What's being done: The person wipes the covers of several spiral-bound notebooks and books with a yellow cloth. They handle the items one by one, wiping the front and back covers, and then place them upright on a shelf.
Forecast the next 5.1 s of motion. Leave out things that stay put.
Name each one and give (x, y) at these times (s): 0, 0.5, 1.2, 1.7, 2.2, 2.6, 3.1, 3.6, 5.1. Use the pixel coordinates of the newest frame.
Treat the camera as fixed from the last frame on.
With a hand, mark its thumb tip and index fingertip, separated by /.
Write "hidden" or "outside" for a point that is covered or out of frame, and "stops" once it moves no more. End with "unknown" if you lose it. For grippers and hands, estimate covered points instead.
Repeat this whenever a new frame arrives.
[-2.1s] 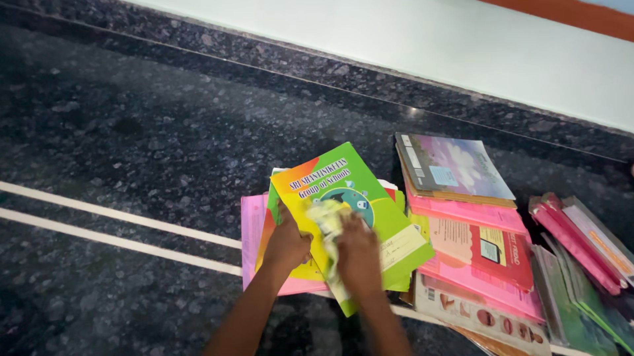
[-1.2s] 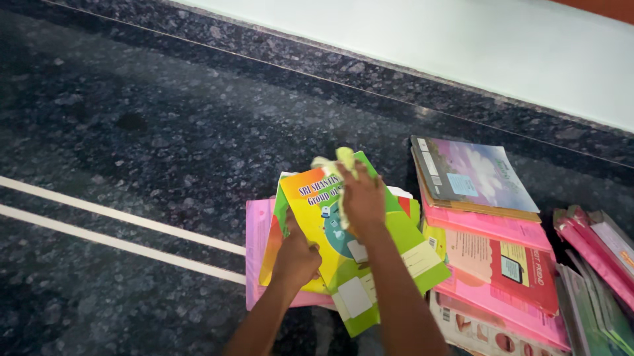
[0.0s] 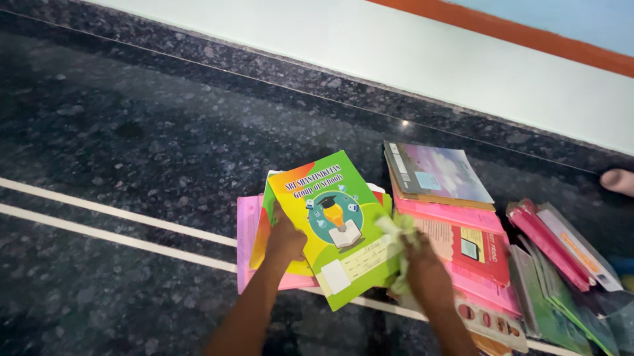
pale yellow cloth: (399, 242) (385, 233) (385, 233) (385, 233) (385, 233) (385, 233) (385, 233) (385, 233) (329, 207)
thin green and yellow school notebook: (341, 227) (347, 221) (535, 84) outside outside outside outside outside hidden
left hand: (299, 233)/(272, 198) (327, 209)/(316, 190) outside outside outside outside outside (295, 31)/outside (302, 236)/(328, 181)
right hand: (415, 262)/(405, 234) (368, 247)/(385, 217) (520, 163)/(580, 117) outside outside outside outside (318, 29)/outside (319, 228)/(334, 206)

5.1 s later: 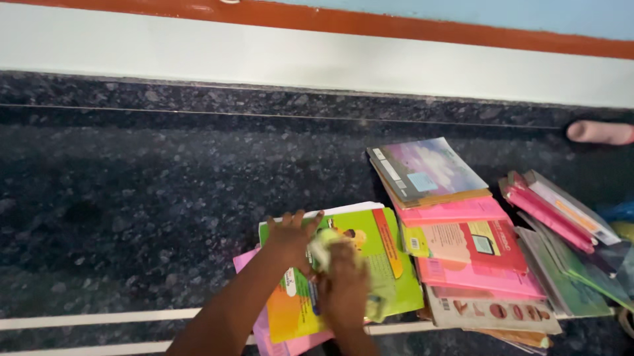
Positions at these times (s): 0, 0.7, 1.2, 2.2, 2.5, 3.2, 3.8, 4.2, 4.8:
pale yellow cloth: (335, 255) (330, 250) (370, 240) (347, 280) (354, 283) (332, 267) (308, 235) (367, 225) (294, 262)
thick green and yellow school book: (332, 272) (332, 272) (332, 272) (332, 272) (332, 272) (332, 272) (332, 272) (332, 272) (293, 270)
left hand: (308, 286)/(319, 216) (290, 295)/(297, 220) (289, 261)/(287, 218) (272, 238)/(284, 217) (285, 253)/(292, 233) (311, 330)/(310, 262) (311, 331)/(306, 261) (311, 335)/(305, 258) (280, 229)/(273, 215)
right hand: (325, 274)/(335, 246) (316, 250)/(320, 229) (352, 234)/(356, 214) (341, 297)/(341, 272) (358, 302)/(351, 275) (319, 295)/(325, 264) (307, 258)/(303, 233) (354, 236)/(360, 213) (265, 287)/(272, 253)

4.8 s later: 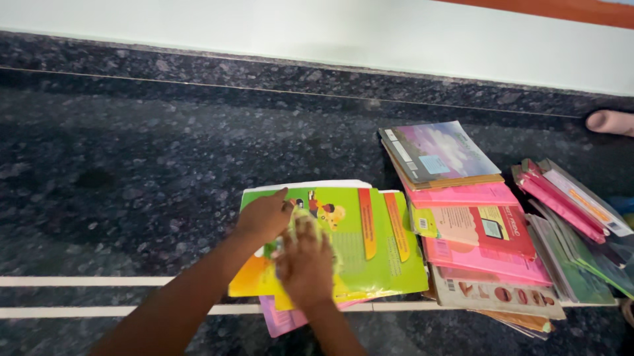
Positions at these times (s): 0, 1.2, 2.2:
pale yellow cloth: (309, 232) (415, 292) (380, 231)
thick green and yellow school book: (305, 242) (298, 234) (350, 257)
left hand: (293, 202)/(286, 188) (298, 285)/(332, 255) (331, 283)/(327, 222)
right hand: (278, 256)/(286, 224) (420, 277)/(414, 260) (390, 259)/(384, 237)

